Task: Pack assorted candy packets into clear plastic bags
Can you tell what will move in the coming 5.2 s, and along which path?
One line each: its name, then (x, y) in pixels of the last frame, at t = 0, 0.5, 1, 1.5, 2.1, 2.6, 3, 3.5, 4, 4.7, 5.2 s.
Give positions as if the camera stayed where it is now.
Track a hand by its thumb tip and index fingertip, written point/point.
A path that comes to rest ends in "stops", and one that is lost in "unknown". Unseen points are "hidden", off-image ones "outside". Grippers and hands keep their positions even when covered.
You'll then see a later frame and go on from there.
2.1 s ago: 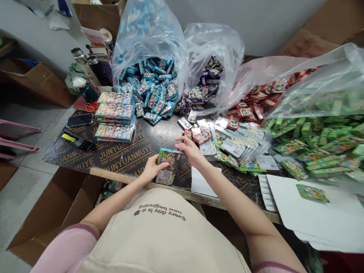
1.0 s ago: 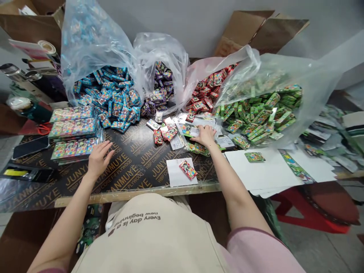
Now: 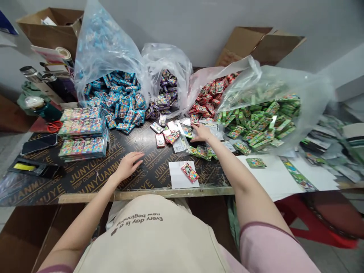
clear bag with green printed card: hidden (198, 133) (203, 130) (146, 151) (151, 159) (144, 168) (139, 162) (142, 172) (145, 160) (154, 164) (154, 171)
left hand: (142, 161)/(145, 156) (141, 164)/(145, 159) (141, 162)/(143, 158) (141, 146)/(158, 146) (147, 169)/(154, 154) (148, 165)/(153, 160) (145, 159)/(148, 157) (147, 167)/(153, 166) (144, 151)/(142, 159) (151, 160)/(151, 154) (150, 153)/(151, 152)
right hand: (190, 141)/(192, 125) (193, 141)/(196, 126) (207, 121)/(205, 122) (147, 158)/(155, 161) (154, 156)/(161, 155) (151, 160)/(145, 148) (156, 146)/(160, 136) (153, 163)/(145, 151) (148, 153)/(147, 147) (155, 164)/(155, 156) (158, 151)/(157, 148)

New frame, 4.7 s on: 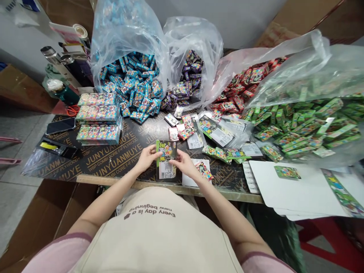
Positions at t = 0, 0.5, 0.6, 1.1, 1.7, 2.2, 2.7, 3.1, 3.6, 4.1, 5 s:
clear bag with green printed card: (167, 159) (167, 167) (166, 167) (166, 169) (159, 161) (150, 161) (141, 160) (141, 160) (141, 160) (138, 161) (143, 159)
blue candy packet: hidden hidden hidden hidden hidden hidden (154, 110) (152, 108) (163, 132) (167, 148) hidden
blue candy packet: hidden hidden hidden hidden hidden hidden hidden (147, 117) (154, 129) stops
blue candy packet: hidden hidden hidden hidden hidden hidden hidden (150, 113) (160, 128) (159, 132) (159, 132)
left hand: (164, 155)/(164, 148) (165, 148)/(165, 147) (164, 149)/(164, 146) (167, 152)/(166, 152) (156, 144)/(156, 141) (138, 148)/(135, 144) (154, 170)/(153, 148) (154, 171)/(152, 149) (157, 135)/(155, 127) (158, 157)/(158, 144) (152, 168)/(152, 143)
right hand: (168, 160)/(168, 151) (174, 147)/(172, 143) (175, 148)/(173, 145) (175, 151)/(174, 150) (196, 146)/(197, 137) (182, 150)/(181, 147) (150, 113)/(159, 100) (147, 111)/(154, 103) (159, 138)/(165, 116) (166, 156)/(167, 136) (167, 152)/(173, 133)

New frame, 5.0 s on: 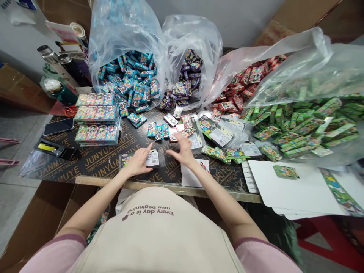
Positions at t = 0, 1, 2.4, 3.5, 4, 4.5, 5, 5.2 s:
clear bag with green printed card: (142, 159) (137, 161) (139, 160) (140, 161) (140, 161) (138, 163) (153, 153) (165, 158)
purple candy packet: (171, 120) (159, 146) hidden hidden hidden hidden hidden hidden
red candy packet: (187, 132) (187, 132) (165, 154) hidden hidden hidden hidden hidden
green candy packet: (209, 151) (209, 151) (209, 151) (211, 151) (177, 158) (167, 158) hidden hidden
left hand: (151, 168)/(152, 143) (160, 147)/(157, 151) (152, 166)/(155, 143) (156, 168)/(162, 162) (151, 170)/(153, 151) (149, 171)/(151, 153) (160, 152)/(151, 136) (162, 145)/(161, 142)
right hand: (166, 152)/(172, 134) (161, 158)/(158, 137) (165, 163)/(164, 146) (213, 154)/(215, 145) (186, 160)/(179, 158) (169, 166)/(163, 150) (174, 144)/(178, 135) (173, 138)/(173, 136)

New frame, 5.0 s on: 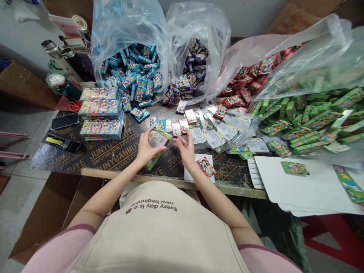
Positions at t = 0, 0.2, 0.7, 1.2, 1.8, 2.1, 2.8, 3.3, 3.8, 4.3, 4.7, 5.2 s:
clear bag with green printed card: (156, 148) (168, 153) (168, 156) (169, 156) (171, 160) (172, 159) (171, 159) (171, 159) (169, 161) (171, 159) (152, 156) (143, 155)
left hand: (163, 146)/(154, 131) (164, 139)/(164, 136) (162, 135)/(162, 134) (169, 138)/(167, 138) (174, 142)/(170, 142) (174, 144)/(169, 144) (169, 145)/(177, 145) (171, 145)/(169, 147) (172, 147)/(170, 146) (173, 146)/(174, 143) (146, 143)/(145, 139) (159, 166)/(163, 158)
right hand: (176, 138)/(181, 129) (176, 132)/(176, 130) (174, 134)/(176, 131) (176, 136)/(176, 138) (179, 141)/(178, 142) (180, 142)/(180, 145) (196, 154)/(196, 154) (198, 151)/(201, 153) (169, 143)/(172, 144) (169, 140)/(171, 140) (203, 152)/(201, 154) (199, 155)/(199, 156)

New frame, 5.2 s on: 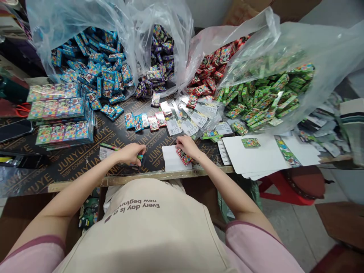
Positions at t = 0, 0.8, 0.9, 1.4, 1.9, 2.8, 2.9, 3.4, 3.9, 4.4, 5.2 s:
clear bag with green printed card: (121, 155) (133, 155) (133, 155) (127, 156) (124, 158) (117, 159) (117, 159) (121, 158) (123, 154) (55, 134) (55, 130)
clear bag with green printed card: hidden hidden hidden hidden hidden hidden hidden (166, 121) (166, 121) (166, 121) (174, 97)
left hand: (139, 163)/(143, 154) (137, 139)/(135, 137) (135, 138)/(133, 137) (128, 139)/(130, 140) (127, 140)/(128, 141) (123, 143)/(121, 144) (125, 144)/(121, 143) (127, 145)/(122, 138) (131, 153)/(130, 151) (69, 140)/(73, 132) (132, 134)/(129, 120)
right hand: (177, 145)/(177, 146) (179, 148)/(178, 148) (179, 148)/(179, 149) (179, 148)/(177, 150) (138, 138)/(142, 128) (121, 140)/(128, 140) (120, 140)/(127, 140) (124, 138)/(131, 133) (131, 131)/(135, 128) (138, 135)/(138, 134) (182, 107)/(184, 103)

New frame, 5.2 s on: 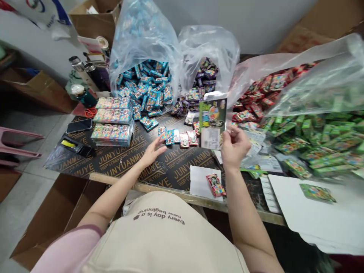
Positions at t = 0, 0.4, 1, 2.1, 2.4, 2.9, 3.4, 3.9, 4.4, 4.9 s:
clear bag with green printed card: (213, 121) (164, 162) (164, 170) (175, 158) (175, 156) (176, 166) (176, 171) (178, 174) stops
left hand: (166, 148)/(164, 135) (167, 154)/(179, 152) (174, 169)/(178, 163) (172, 160)/(170, 162) (171, 158)/(168, 159) (173, 161)/(173, 156) (175, 155)/(175, 153) (178, 158)/(176, 156) (182, 161)/(181, 163) (178, 163)/(178, 163)
right hand: (221, 133)/(223, 128) (174, 154)/(181, 153) (173, 168)/(171, 155) (179, 164)/(179, 160) (176, 169)/(177, 161) (181, 158)/(179, 154) (186, 154)/(185, 152) (187, 157)/(184, 156) (192, 160)/(189, 159) (193, 162)/(188, 158)

